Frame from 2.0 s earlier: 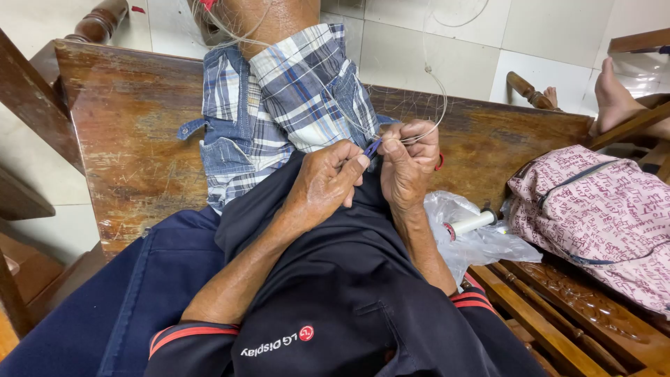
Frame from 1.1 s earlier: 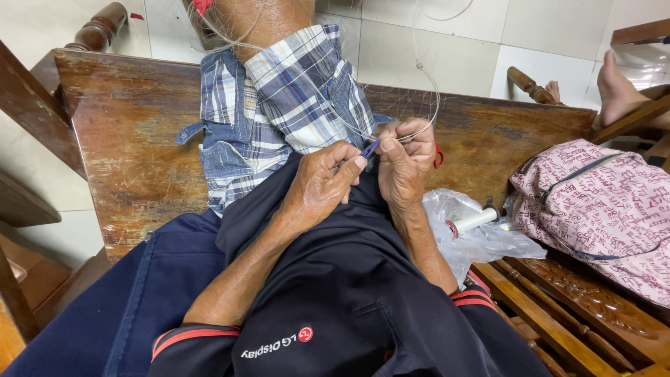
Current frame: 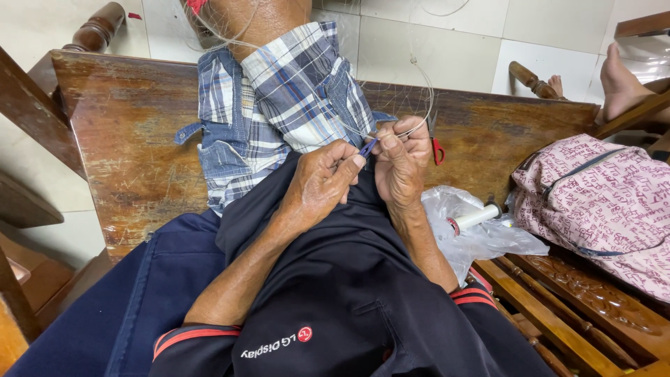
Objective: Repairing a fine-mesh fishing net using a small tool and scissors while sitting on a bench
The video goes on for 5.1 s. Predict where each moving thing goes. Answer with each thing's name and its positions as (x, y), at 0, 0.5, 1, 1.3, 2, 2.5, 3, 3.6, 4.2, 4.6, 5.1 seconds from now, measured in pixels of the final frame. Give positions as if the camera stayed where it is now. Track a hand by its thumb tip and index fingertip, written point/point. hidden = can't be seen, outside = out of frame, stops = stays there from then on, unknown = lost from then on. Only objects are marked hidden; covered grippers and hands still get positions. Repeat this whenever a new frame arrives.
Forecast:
purple netting needle: (368, 147) (364, 143) (354, 132) (368, 146) (368, 141) (362, 135) (366, 145) stops
left hand: (357, 158)/(361, 165) (355, 154)/(360, 162) (347, 142)/(354, 149) (357, 157)/(361, 163) (358, 155)/(363, 164) (353, 144)/(360, 149) (357, 157)/(361, 167) (357, 159)/(362, 170) stops
right hand: (386, 134)/(399, 127) (382, 136)/(397, 129) (382, 136)/(396, 129) (386, 134)/(401, 129) (379, 139)/(396, 140) (381, 137)/(397, 138) (386, 135)/(402, 133) (385, 137)/(401, 136) (383, 137)/(400, 136) (382, 138)/(398, 137) (378, 140)/(395, 140)

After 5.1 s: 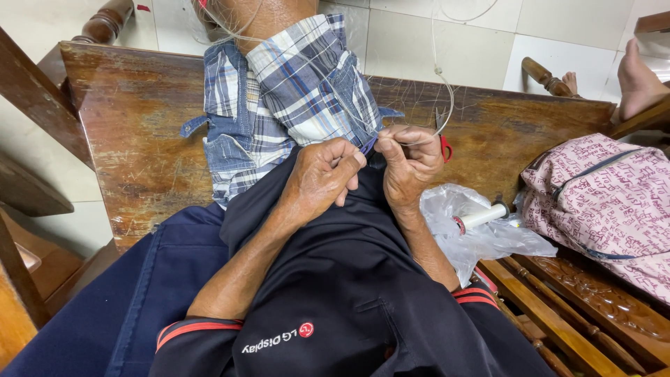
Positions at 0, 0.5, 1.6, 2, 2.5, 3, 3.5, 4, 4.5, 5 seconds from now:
purple netting needle: (368, 145) (365, 143) (366, 144) (368, 143) (370, 143) (373, 143) (384, 164) (409, 217) (432, 247) (446, 248)
fine-mesh fishing net with edge cord: (416, 111) (414, 112) (414, 111) (414, 108) (413, 109) (409, 105) (411, 104) (405, 103) (402, 102) (400, 99)
left hand: (359, 158)/(363, 171) (355, 156)/(361, 165) (356, 156)/(362, 165) (357, 157)/(364, 165) (359, 155)/(367, 162) (359, 154)/(366, 160) (369, 171)/(376, 176) (403, 218)/(410, 219) (432, 249)/(436, 252) (440, 247)/(435, 253)
right hand: (383, 136)/(400, 137) (386, 136)/(403, 137) (386, 136)/(404, 137) (389, 136)/(404, 135) (390, 136)/(404, 135) (396, 131)/(408, 127) (399, 130)/(407, 126) (398, 132)/(403, 126) (394, 130)/(399, 125) (394, 127)/(398, 120)

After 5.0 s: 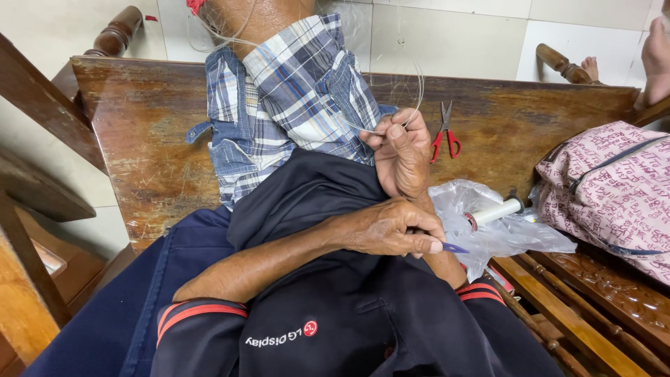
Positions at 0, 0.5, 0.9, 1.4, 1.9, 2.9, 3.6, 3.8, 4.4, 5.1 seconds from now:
right hand: (393, 126)/(397, 119) (395, 128)/(398, 121) (394, 128)/(394, 121) (387, 131)/(391, 122) (381, 132)/(385, 119) (391, 114)/(392, 105) (391, 111)/(389, 106) (389, 113)/(388, 110) (394, 115)/(393, 112) (393, 118)/(391, 114)

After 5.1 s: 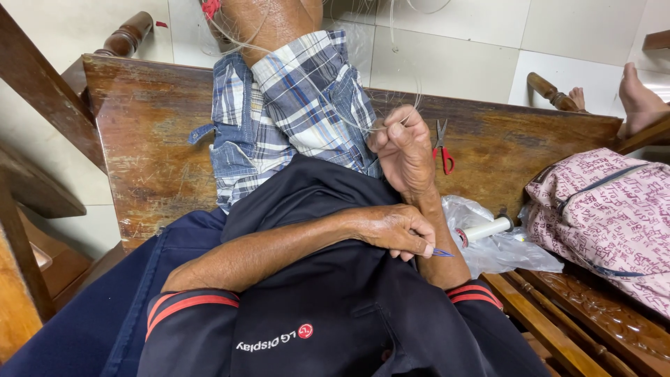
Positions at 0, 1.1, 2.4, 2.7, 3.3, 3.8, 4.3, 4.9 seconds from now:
purple netting needle: (438, 251) (439, 249) (361, 133) (355, 136) (354, 130) (355, 148) (329, 143) (324, 144)
fine-mesh fishing net with edge cord: (399, 99) (398, 98) (395, 103) (392, 102) (385, 104) stops
left hand: (430, 253)/(428, 260) (431, 249)/(428, 256) (355, 141)/(356, 140) (355, 144)/(341, 138) (350, 138)/(353, 123) (347, 152)/(351, 137) (342, 132)/(340, 125) (336, 136)/(338, 128)
right hand: (392, 126)/(390, 123) (382, 133)/(390, 123) (378, 135)/(384, 127) (374, 135)/(379, 128) (360, 139)/(365, 135) (356, 142)/(363, 140) (362, 145)/(369, 143) (357, 143)/(367, 140)

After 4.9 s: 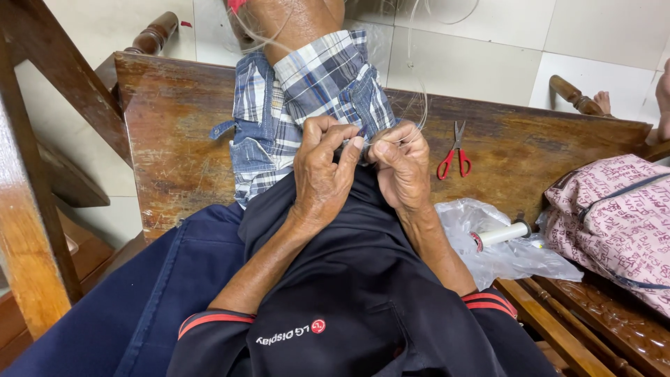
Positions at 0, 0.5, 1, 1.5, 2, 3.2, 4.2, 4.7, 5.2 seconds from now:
purple netting needle: (343, 145) (358, 137) (367, 143) (368, 144) (370, 145) (376, 141) (366, 138) (358, 134) (353, 142)
left hand: (356, 136)/(357, 129) (365, 141)/(366, 116) (366, 151)/(358, 136) (362, 147)/(362, 140) (366, 154)/(365, 141) (373, 150)/(374, 138) (368, 147)/(366, 126) (359, 144)/(352, 128) (353, 150)/(352, 139)
right hand: (376, 144)/(386, 141) (379, 140)/(388, 136) (387, 136)/(395, 132) (387, 141)/(393, 138) (382, 149)/(384, 145) (375, 158)/(381, 158) (377, 146)/(384, 144) (382, 148)/(389, 145) (385, 145)/(392, 142)

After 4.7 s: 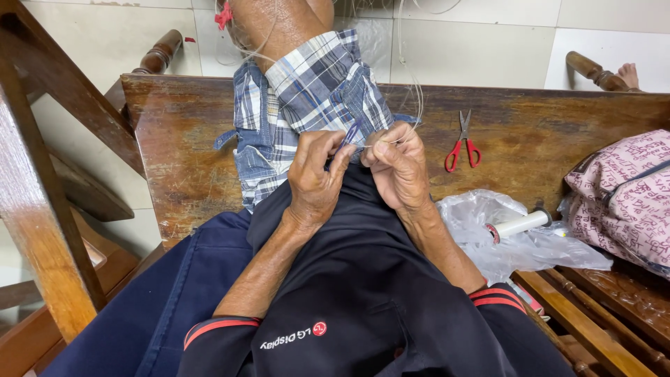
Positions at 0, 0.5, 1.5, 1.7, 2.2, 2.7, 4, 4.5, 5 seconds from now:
purple netting needle: (350, 135) (346, 143) (364, 145) (363, 148) (381, 148) (376, 153) (386, 266) (385, 291) (383, 324)
fine-mesh fishing net with edge cord: (400, 107) (402, 107) (401, 108) (398, 109) (398, 111) (395, 111) (409, 108) (399, 88) outside
left hand: (351, 145)/(342, 129) (347, 151)/(345, 140) (355, 149)/(357, 143) (359, 155)/(350, 144) (373, 155)/(375, 140) (366, 156)/(372, 141) (380, 272)/(394, 265) outside (384, 337)/(397, 331)
right hand: (376, 146)/(383, 143) (379, 143)/(386, 140) (380, 145)/(385, 142) (378, 148)/(381, 144) (375, 154)/(379, 149) (370, 160)/(376, 154) (384, 155)/(391, 153) (381, 150)/(387, 150) (394, 146)/(397, 148)

